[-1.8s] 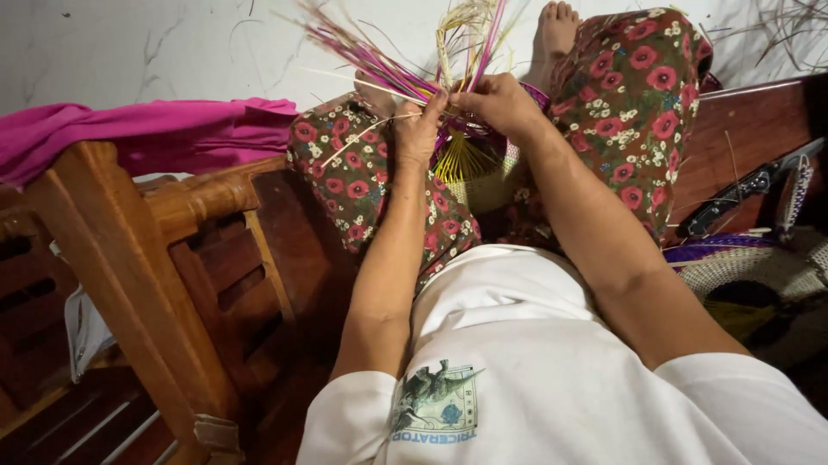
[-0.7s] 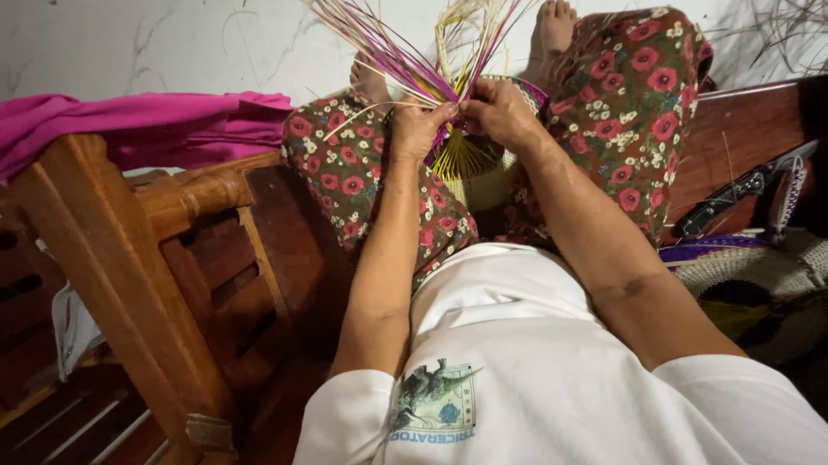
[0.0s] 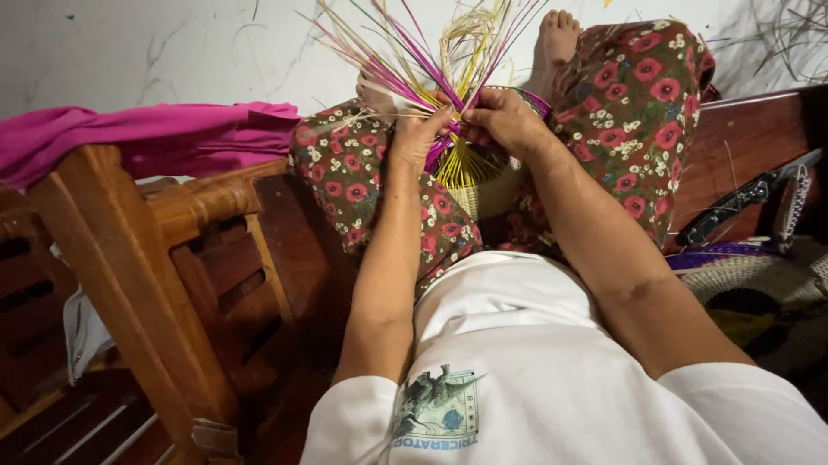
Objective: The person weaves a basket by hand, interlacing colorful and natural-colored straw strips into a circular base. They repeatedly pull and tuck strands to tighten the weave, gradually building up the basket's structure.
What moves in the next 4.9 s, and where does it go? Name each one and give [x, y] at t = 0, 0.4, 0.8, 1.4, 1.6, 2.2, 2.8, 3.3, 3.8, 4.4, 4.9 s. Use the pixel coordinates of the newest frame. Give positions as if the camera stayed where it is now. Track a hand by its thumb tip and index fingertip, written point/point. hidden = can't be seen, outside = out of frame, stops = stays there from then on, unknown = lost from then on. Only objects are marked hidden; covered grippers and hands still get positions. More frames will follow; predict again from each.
left hand: [455, 108]/[438, 95] [454, 111]/[452, 104] [455, 111]/[446, 117] [456, 112]/[425, 132] [461, 112]/[428, 133] [458, 110]/[435, 127] [456, 96]/[429, 127] [447, 91]/[412, 114] [449, 87]/[436, 114] [436, 93]/[411, 91] [444, 125]/[442, 123]
right hand: [464, 113]/[461, 118] [465, 117]/[462, 117] [468, 115]/[462, 116] [467, 115]/[461, 115] [466, 113]/[460, 118] [472, 117]/[465, 119] [465, 104]/[464, 116] [462, 93]/[464, 109] [455, 106]/[454, 113] [459, 114]/[457, 119] [457, 120]/[455, 124]

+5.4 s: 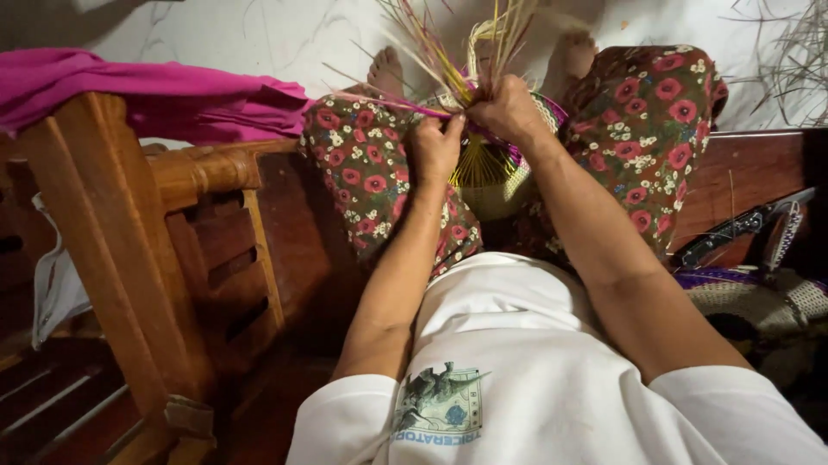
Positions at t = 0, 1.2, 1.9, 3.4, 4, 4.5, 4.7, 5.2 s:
left hand: [461, 114]/[457, 131] [452, 84]/[452, 73] [474, 115]/[448, 96] [479, 99]/[465, 85] [475, 103]/[444, 112] [477, 95]/[439, 101] [476, 108]/[451, 130] [476, 106]/[468, 102]
right hand: [469, 106]/[469, 113] [484, 98]/[484, 109] [483, 89]/[482, 98] [488, 87]/[485, 98] [489, 83]/[486, 90] [494, 82]/[489, 90] [492, 81]/[488, 92] [493, 90]/[485, 104]

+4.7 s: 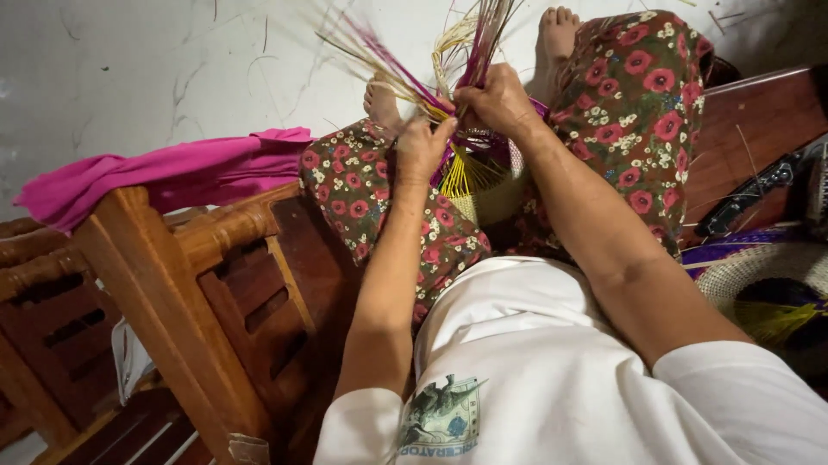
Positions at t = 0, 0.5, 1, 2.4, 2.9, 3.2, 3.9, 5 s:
left hand: [455, 118]/[435, 144] [452, 117]/[443, 116] [446, 114]/[449, 125] [449, 105]/[437, 127] [439, 110]/[425, 123] [439, 98]/[423, 115] [423, 98]/[401, 70] [439, 125]/[439, 141]
right hand: [458, 92]/[457, 103] [461, 100]/[457, 115] [466, 98]/[463, 105] [472, 111]/[475, 118] [453, 108]/[458, 120] [451, 102]/[457, 112] [463, 114]/[464, 120] [447, 111]/[445, 117]

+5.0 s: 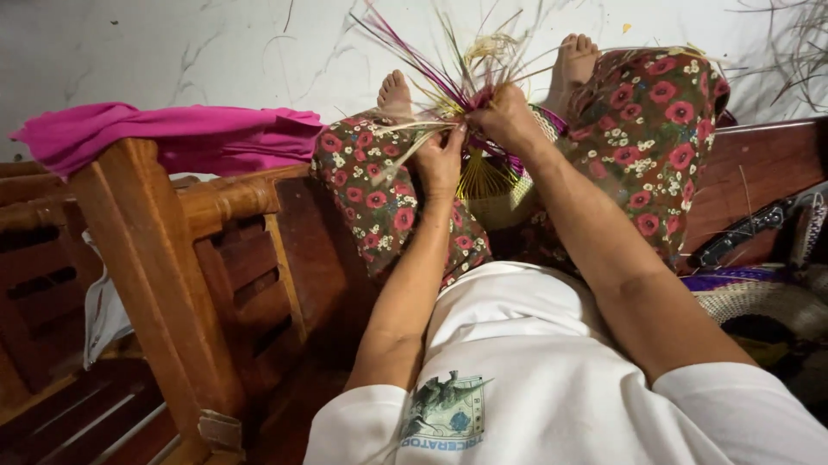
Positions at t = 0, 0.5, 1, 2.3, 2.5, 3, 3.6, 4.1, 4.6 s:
left hand: [460, 127]/[457, 143] [453, 113]/[454, 127] [470, 99]/[469, 90] [433, 86]/[437, 77] [478, 125]/[462, 114] [468, 104]/[451, 120] [473, 132]/[475, 125] [469, 102]/[459, 119] [470, 99]/[455, 112]
right hand: [470, 114]/[467, 120] [475, 115]/[474, 128] [482, 114]/[476, 117] [478, 96]/[486, 111] [479, 97]/[484, 112] [480, 89]/[478, 95] [487, 137]/[485, 132] [476, 86]/[480, 85] [472, 109]/[484, 103]

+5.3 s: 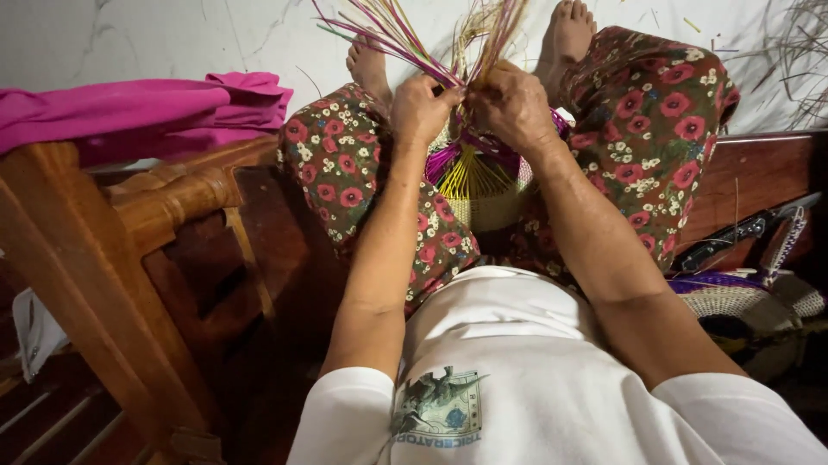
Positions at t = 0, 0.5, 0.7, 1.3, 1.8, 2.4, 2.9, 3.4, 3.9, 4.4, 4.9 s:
round woven straw piece with magenta and yellow strands: [475, 165] [473, 165] [472, 164] [474, 161] [484, 156] [458, 194] [466, 294] [451, 298] [437, 321] [435, 323] [443, 328]
left hand: [463, 89]/[443, 88] [462, 86]/[455, 89] [465, 86]/[451, 94] [463, 84]/[445, 96] [467, 80]/[452, 82] [457, 98]/[453, 86] [403, 224]/[393, 236] [390, 214]/[384, 210] [371, 253]/[365, 252] [360, 266]/[359, 223] [372, 285]/[338, 284]
right hand: [473, 89]/[478, 97] [475, 79]/[492, 100] [475, 87]/[472, 94] [465, 120]/[474, 117] [464, 88]/[493, 101] [450, 104]/[494, 117] [424, 239]/[456, 244] [396, 269]/[406, 269] [400, 288]/[401, 261] [415, 264]/[409, 253] [430, 188]/[430, 185]

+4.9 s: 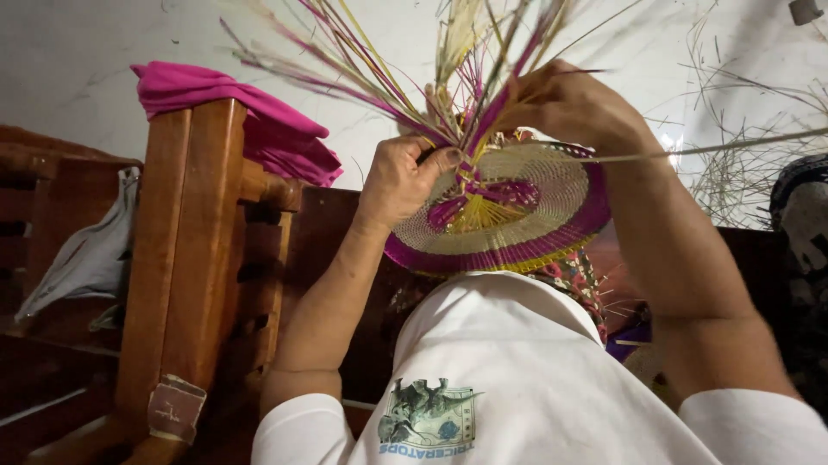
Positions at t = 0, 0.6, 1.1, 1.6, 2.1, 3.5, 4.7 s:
left hand: [459, 153]/[428, 170] [457, 139]/[442, 163] [448, 128]/[411, 129] [455, 131]/[407, 130] [458, 159]/[450, 156] [433, 147]/[407, 141] [458, 141]/[405, 147]
right hand: [498, 112]/[494, 121] [462, 47]/[465, 65] [448, 167]/[434, 144] [475, 164]/[463, 156] [515, 150]/[514, 152] [429, 161]/[408, 149] [472, 165]/[470, 181]

